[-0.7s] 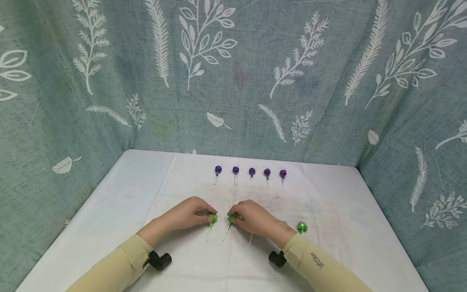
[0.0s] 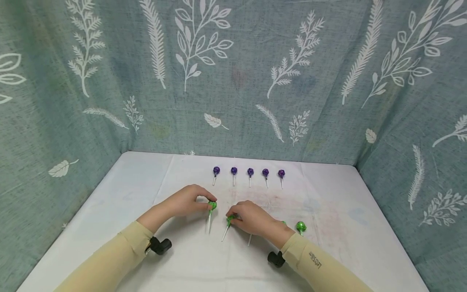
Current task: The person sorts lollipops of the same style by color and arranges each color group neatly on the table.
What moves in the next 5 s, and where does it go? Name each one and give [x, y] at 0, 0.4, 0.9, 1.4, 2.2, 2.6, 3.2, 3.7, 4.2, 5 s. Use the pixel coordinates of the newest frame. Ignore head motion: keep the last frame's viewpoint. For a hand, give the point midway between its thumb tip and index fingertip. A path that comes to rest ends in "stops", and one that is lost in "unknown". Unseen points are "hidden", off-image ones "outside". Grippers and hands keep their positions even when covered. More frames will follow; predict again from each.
green lollipop: [212, 209] [212, 200] [209, 196] stops
green lollipop: [229, 223] [229, 222] [229, 222] [229, 222] [229, 222] [229, 222] [231, 219] [233, 207] [234, 197] [230, 194]
left hand: [206, 204] [206, 195] [204, 190] stops
right hand: [220, 219] [220, 219] [220, 219] [220, 219] [220, 219] [221, 219] [222, 215] [224, 203] [224, 193] [221, 190]

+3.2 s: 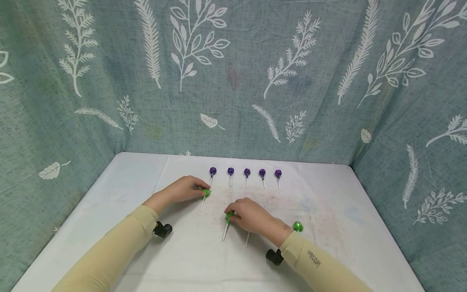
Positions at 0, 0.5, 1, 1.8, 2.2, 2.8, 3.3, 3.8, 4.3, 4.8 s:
green lollipop: [228, 220] [230, 208] [230, 198] stops
right hand: [219, 216] [221, 204] [221, 194] [218, 191] [217, 193] [217, 194] [217, 194] [218, 193] [220, 191] [227, 194]

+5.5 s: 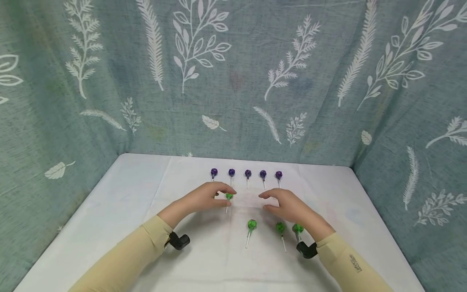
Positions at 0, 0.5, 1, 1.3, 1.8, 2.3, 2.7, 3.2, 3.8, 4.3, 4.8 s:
green lollipop: [251, 228] [251, 228] [251, 228] [251, 228] [251, 227] [251, 227] [252, 227] [252, 221] [253, 206] [252, 197] [250, 196]
green lollipop: [281, 230] [281, 230] [281, 230] [281, 230] [286, 230] [287, 230] [287, 230] [290, 231] stops
left hand: [225, 198] [234, 205] [240, 212] [242, 218] [247, 223] [246, 225] [246, 224] [247, 217] [248, 202] [246, 194] [244, 193]
right hand: [252, 202] [266, 209] [274, 217] [271, 221] stops

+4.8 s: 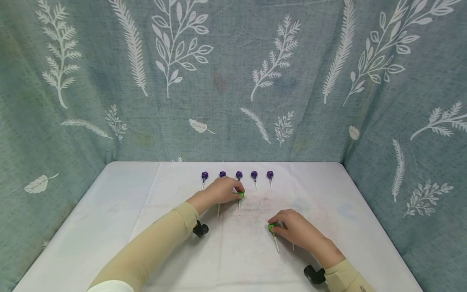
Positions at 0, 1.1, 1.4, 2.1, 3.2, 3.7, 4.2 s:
green lollipop: [272, 230] [272, 230] [272, 227] [275, 212] [258, 200] stops
right hand: [261, 226] [260, 226] [261, 223] [263, 208] [247, 196] [246, 196] [251, 196]

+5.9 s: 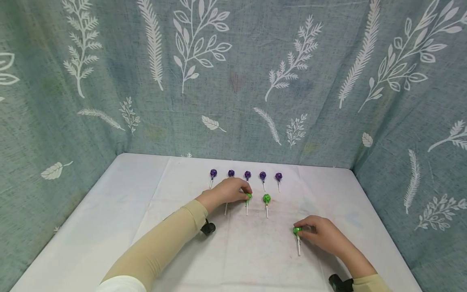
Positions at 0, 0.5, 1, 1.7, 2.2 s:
green lollipop: [297, 234] [297, 229] [295, 214] [280, 201] [278, 202]
right hand: [287, 229] [287, 223] [287, 210] [274, 198] [270, 199]

